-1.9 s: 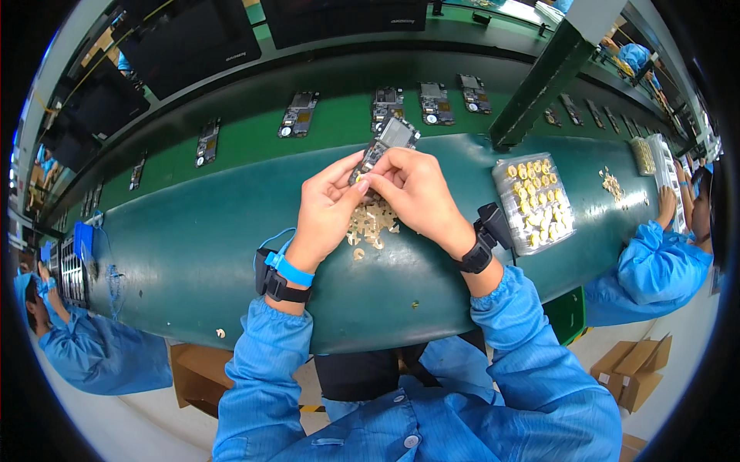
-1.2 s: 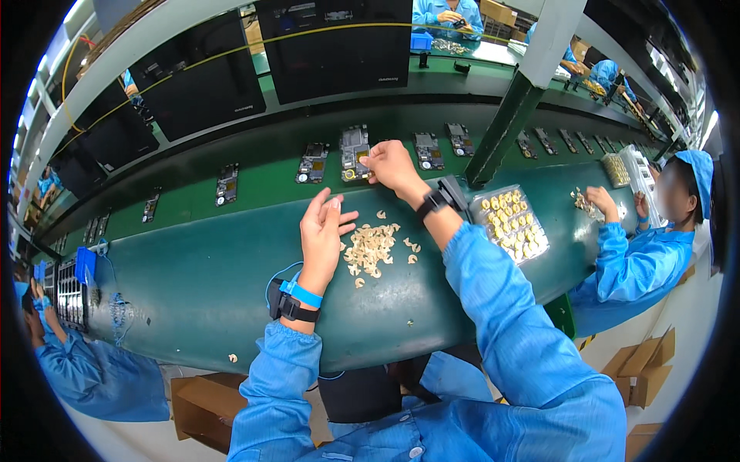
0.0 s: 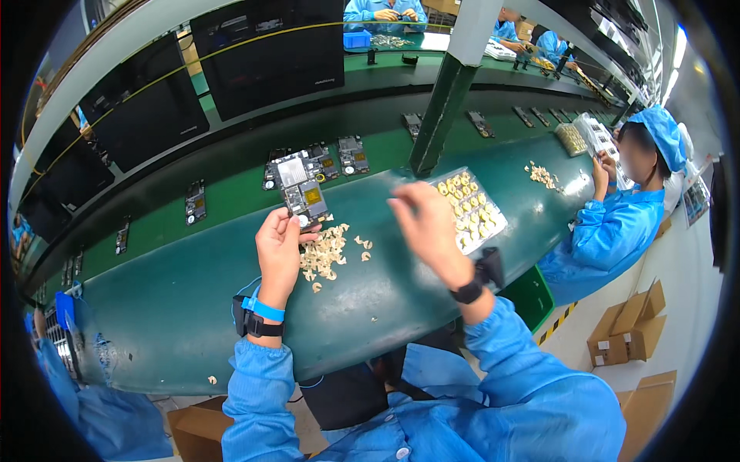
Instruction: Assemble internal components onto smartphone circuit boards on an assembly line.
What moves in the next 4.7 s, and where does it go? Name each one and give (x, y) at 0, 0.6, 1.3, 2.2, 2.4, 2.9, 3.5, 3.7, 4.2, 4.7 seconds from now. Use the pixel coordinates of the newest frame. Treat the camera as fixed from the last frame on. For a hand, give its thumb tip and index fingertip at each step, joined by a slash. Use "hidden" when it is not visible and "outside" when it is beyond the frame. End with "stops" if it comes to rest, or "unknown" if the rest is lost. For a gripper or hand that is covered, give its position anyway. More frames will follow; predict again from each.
smartphone circuit board: (298, 187) (316, 197) (307, 210) (296, 202) (294, 198) (299, 196) (320, 204) (317, 205) (314, 198) (320, 194)
small yellow ring component: hidden hidden (309, 224) (299, 217) (304, 214) (296, 210) (319, 204) (315, 210) stops
left hand: (295, 216)/(303, 209) (303, 218)/(315, 215) (313, 224)/(320, 222) (300, 218)/(306, 218) (301, 219)/(303, 218) (285, 215)/(294, 214) (304, 216)/(310, 216) (303, 219)/(310, 219) (308, 222)/(313, 220) (308, 220)/(308, 201)
right hand: (395, 205)/(399, 191) (465, 199)/(466, 196) (319, 214)/(322, 216) (316, 222)/(317, 221) (316, 224)/(316, 221) (328, 226)/(330, 225) (327, 214)/(325, 206) (326, 221)/(321, 214) (321, 219)/(321, 212) (321, 212)/(322, 216)

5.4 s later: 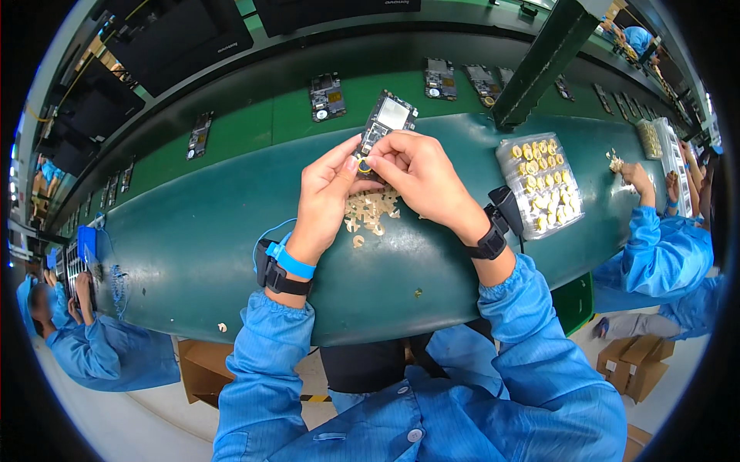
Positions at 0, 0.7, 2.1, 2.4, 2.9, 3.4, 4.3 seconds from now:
smartphone circuit board: (384, 132) (387, 128) (485, 83) stops
smartphone circuit board: (200, 135) (200, 135) (200, 135) (200, 135) (227, 119) (257, 101) (357, 131)
small yellow ring component: (364, 166) (364, 164) (401, 91) stops
left hand: (354, 157)/(364, 135) (364, 165)/(366, 133) (361, 154)/(366, 149) (343, 146)/(350, 145) (251, 153)/(265, 153) (275, 142)/(288, 138) (328, 133)/(340, 127)
right hand: (376, 161)/(380, 162) (375, 164)/(381, 162) (444, 82)/(448, 70) (332, 114)/(334, 99) (239, 140)/(254, 103) (275, 99)/(286, 75) (561, 188)/(563, 180)

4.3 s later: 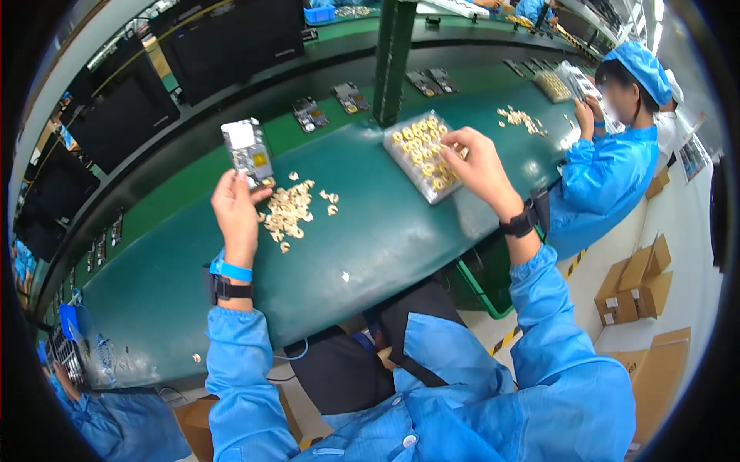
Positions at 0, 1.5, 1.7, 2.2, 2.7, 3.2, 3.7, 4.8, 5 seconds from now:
smartphone circuit board: (249, 154) (259, 159) (261, 158) (258, 162) (261, 156) (232, 160) (263, 158) (269, 160) (265, 153)
small yellow ring component: (443, 144) (267, 172) (274, 173) (274, 176) (275, 172) (238, 169) (271, 173) (282, 158) (278, 182)
left hand: (242, 172)/(252, 167) (267, 176)/(272, 175) (270, 177)/(276, 175) (271, 181)/(277, 178) (275, 180)/(277, 171) (236, 174)/(238, 168) (266, 178)/(269, 172) (269, 179)/(263, 156) (268, 180)/(264, 155)
right hand: (446, 152)/(447, 145) (282, 171)/(283, 167) (283, 170)/(281, 167) (284, 176)/(283, 174) (283, 178)/(283, 173) (291, 201)/(303, 196) (281, 173)/(279, 165) (286, 155)/(289, 157) (284, 177)/(287, 174)

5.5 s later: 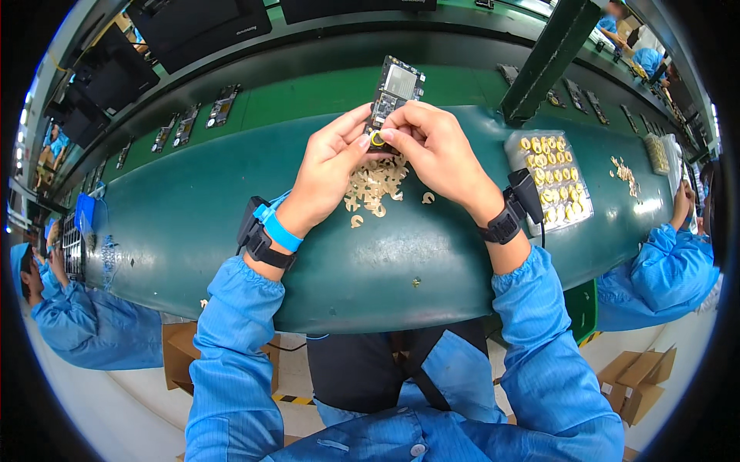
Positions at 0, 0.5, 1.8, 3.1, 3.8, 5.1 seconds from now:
smartphone circuit board: (394, 102) (395, 104) (397, 108) (412, 76) (483, 74) (483, 74)
small yellow ring component: (377, 139) (379, 141) (377, 142) (381, 83) (400, 79) (400, 79)
small yellow ring component: hidden hidden hidden hidden (563, 152) (366, 127)
left hand: (370, 133)/(380, 102) (374, 135)/(382, 104) (378, 141)/(382, 110) (359, 135)/(366, 128) (354, 131)/(361, 128) (361, 132)/(366, 132)
right hand: (389, 135)/(395, 133) (388, 138)/(395, 135) (387, 142)/(395, 141) (411, 69)/(416, 60) (568, 159)/(566, 149) (376, 133)/(379, 128)

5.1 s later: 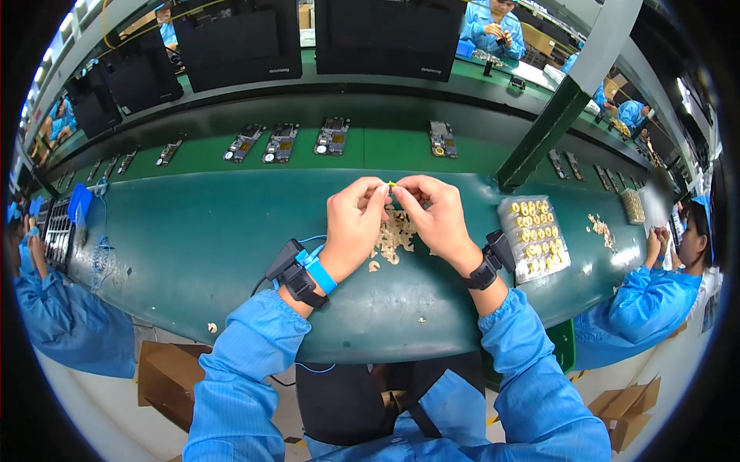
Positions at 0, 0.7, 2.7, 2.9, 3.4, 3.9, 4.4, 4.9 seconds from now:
smartphone circuit board: (280, 143) (280, 143) (280, 143) (280, 143) (280, 143) (280, 143) (373, 135) (406, 147)
small yellow ring component: (391, 185) (393, 193) (393, 190) (387, 196) (387, 192) (403, 174) (402, 171) (395, 185)
left hand: (386, 188)/(389, 189) (388, 190)/(392, 192) (388, 194)/(392, 198) (383, 198)/(387, 200) (380, 197)/(386, 196) (349, 150)/(340, 150) (343, 148)/(333, 149) (348, 164)/(359, 166)
right hand: (400, 191)/(401, 187) (403, 198)/(401, 195) (398, 197)/(399, 200) (394, 199)/(396, 203) (392, 195)/(393, 200) (407, 184)/(412, 178) (404, 188)/(410, 174) (407, 188)/(406, 186)

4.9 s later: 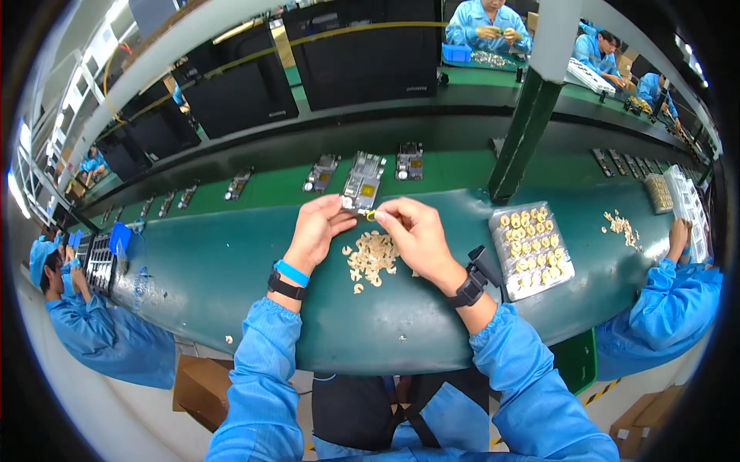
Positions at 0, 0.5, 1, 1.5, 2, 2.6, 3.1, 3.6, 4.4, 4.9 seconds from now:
smartphone circuit board: (363, 182) (403, 195) (405, 196) (403, 191) (401, 192) (400, 193) (393, 190) (427, 175) (436, 163) (436, 163)
small yellow ring component: (370, 215) (380, 219) (382, 222) (382, 218) (383, 219) (382, 222) (377, 216) (409, 196) (433, 175) (433, 175)
left hand: (338, 199)/(350, 199) (371, 212)/(386, 210) (378, 216)/(390, 214) (379, 219)/(389, 208) (382, 219)/(392, 209) (382, 221)/(389, 213) (373, 211)/(380, 208) (376, 212)/(365, 193) (380, 222)/(380, 216) (381, 227)/(382, 221)
right hand: (380, 217)/(382, 214) (389, 217)/(389, 217) (389, 219)/(392, 217) (388, 219)/(391, 218) (389, 217)/(394, 217) (391, 221)/(393, 219) (393, 210)/(398, 210) (424, 186)/(425, 190) (468, 212)/(468, 209) (517, 220)/(520, 215)

